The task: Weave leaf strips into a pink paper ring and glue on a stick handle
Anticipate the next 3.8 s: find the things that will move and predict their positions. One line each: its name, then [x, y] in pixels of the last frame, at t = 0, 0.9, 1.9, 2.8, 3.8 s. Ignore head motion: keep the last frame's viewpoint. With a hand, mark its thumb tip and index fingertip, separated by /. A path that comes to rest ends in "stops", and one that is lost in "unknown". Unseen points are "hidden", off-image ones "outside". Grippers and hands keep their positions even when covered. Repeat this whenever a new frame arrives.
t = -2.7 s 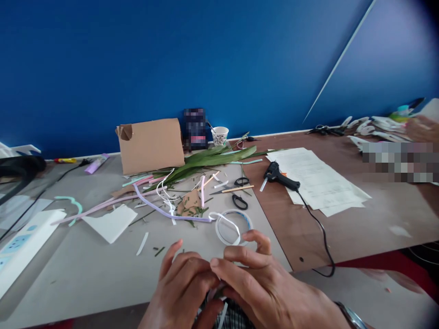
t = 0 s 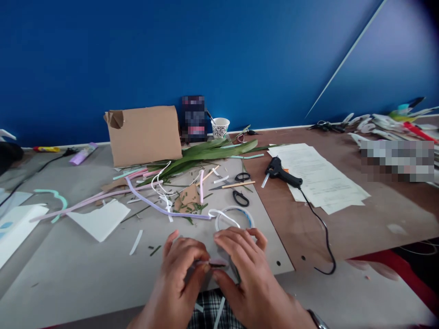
pink paper ring with green leaf center: [217, 263] [220, 266] [213, 262] [216, 258] [197, 255]
short white tape strip: [228, 218] [228, 218] [215, 227] [218, 215] [215, 215]
white tape roll: [234, 221] [234, 221] [231, 233] [227, 237] [227, 237]
left hand: [202, 261]/[206, 266] [207, 269]/[217, 275] [214, 263]/[222, 257] [221, 270]/[224, 246] [193, 256]/[194, 226]
right hand: [222, 265]/[214, 243] [242, 261]/[233, 254] [228, 212]/[225, 206] [223, 209]/[222, 203] [219, 216]/[217, 206]

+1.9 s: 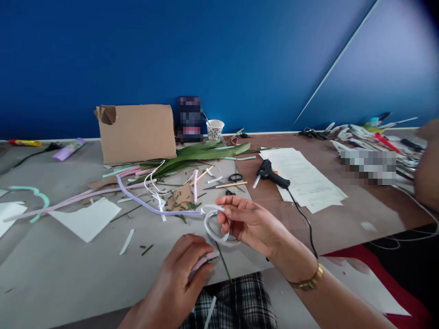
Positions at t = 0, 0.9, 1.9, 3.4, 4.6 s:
pink paper ring with green leaf center: [206, 260] [209, 256] [190, 254] stops
short white tape strip: [209, 224] [213, 213] [209, 214] [200, 233] [205, 220]
left hand: [208, 260]/[216, 254] [214, 267]/[218, 244] [186, 255]/[188, 225] [183, 252]/[190, 228] [188, 250]/[193, 223]
right hand: [223, 209]/[219, 204] [218, 207]/[216, 202] [213, 214]/[211, 204] [206, 244]/[193, 218] [206, 223]/[202, 206]

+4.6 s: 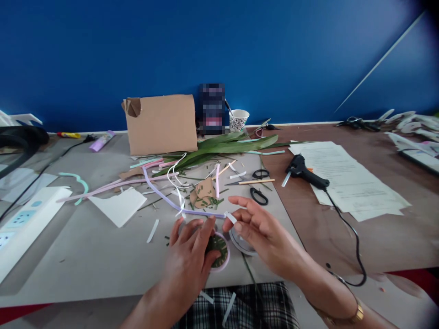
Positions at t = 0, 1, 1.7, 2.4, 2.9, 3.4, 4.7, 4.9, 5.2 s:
short white tape strip: [231, 218] [236, 212] [219, 236] [217, 238] [219, 239] [219, 243] stops
left hand: [210, 246]/[217, 219] [201, 236]/[204, 213] [200, 234]/[202, 215] [201, 243]/[209, 226] [201, 246]/[217, 222] [198, 239]/[206, 212] [200, 231]/[217, 212] [192, 241]/[208, 222] [198, 242]/[213, 222]
right hand: [233, 221]/[227, 202] [236, 211]/[230, 195] [228, 248]/[213, 219] [224, 248]/[208, 229] [227, 248]/[209, 230] [228, 250]/[207, 232] [228, 252]/[209, 236] [229, 252]/[210, 235] [229, 252]/[209, 238]

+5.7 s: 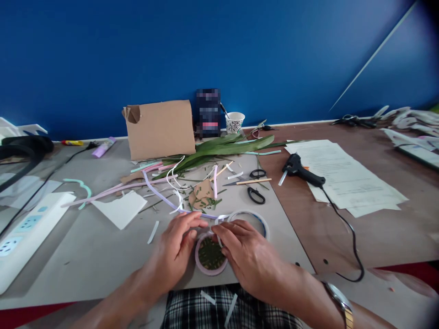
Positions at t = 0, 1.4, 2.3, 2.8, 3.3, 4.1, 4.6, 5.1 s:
short white tape strip: [219, 241] [230, 215] [240, 206] [226, 198] [237, 188] hidden hidden [211, 182]
white tape roll: [248, 228] [248, 228] [248, 228] [248, 228] [248, 228] [250, 216] [250, 218] [251, 210]
long purple paper strip: [172, 206] [172, 206] [172, 206] [172, 206] [172, 206] [193, 205] [186, 199] [181, 192]
left hand: [194, 231]/[203, 216] [233, 211]/[235, 212] [244, 206]/[241, 209] [233, 184]/[232, 185] [246, 181]/[240, 173] [205, 175]/[207, 171] [233, 203]/[238, 209] [213, 195]/[215, 201]
right hand: [226, 249]/[209, 233] [242, 208]/[230, 184] [252, 199]/[254, 212] [324, 159]/[317, 167] unknown

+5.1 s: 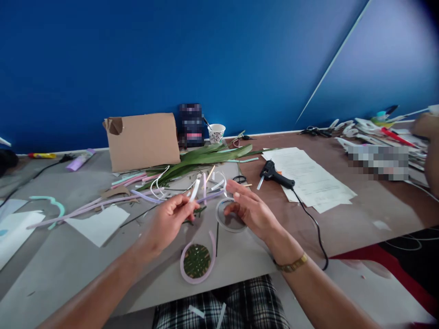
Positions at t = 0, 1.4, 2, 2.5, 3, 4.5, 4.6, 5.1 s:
short white tape strip: [195, 190] [208, 182] [186, 248] [185, 251] [201, 278] stops
left hand: [197, 203]/[199, 208] [207, 196]/[213, 193] [180, 267]/[186, 248] [179, 270]/[185, 248] [185, 274]/[190, 250] [185, 274]/[190, 251] stops
right hand: [233, 193]/[228, 180] [234, 248]/[224, 248] [220, 273]/[214, 252] [210, 276]/[205, 250] [212, 282]/[206, 242] [217, 284]/[210, 244] [214, 288]/[208, 244] [212, 286]/[199, 235]

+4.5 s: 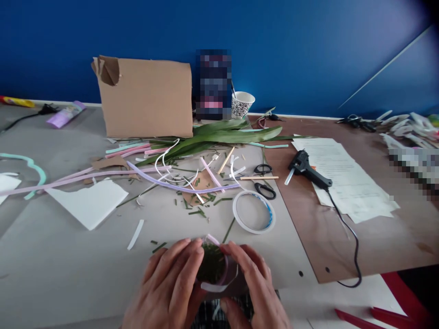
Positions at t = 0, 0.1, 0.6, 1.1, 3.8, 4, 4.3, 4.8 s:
pink paper ring with green leaf center: [214, 264] [213, 264] [212, 266] [204, 265] [267, 292] [267, 288] [266, 280] [267, 281]
short white tape strip: [215, 287] [215, 288] [215, 288] [208, 282] hidden hidden hidden hidden
left hand: [193, 275]/[203, 252] [193, 276]/[203, 252] [191, 277]/[203, 254] [191, 277]/[197, 245] [226, 250]/[254, 253] [226, 252]/[258, 256] [233, 254]/[257, 255] [226, 261]/[254, 254]
right hand: [231, 291]/[228, 247] [227, 294]/[227, 246] [223, 289]/[215, 234] [221, 285]/[208, 230] unknown

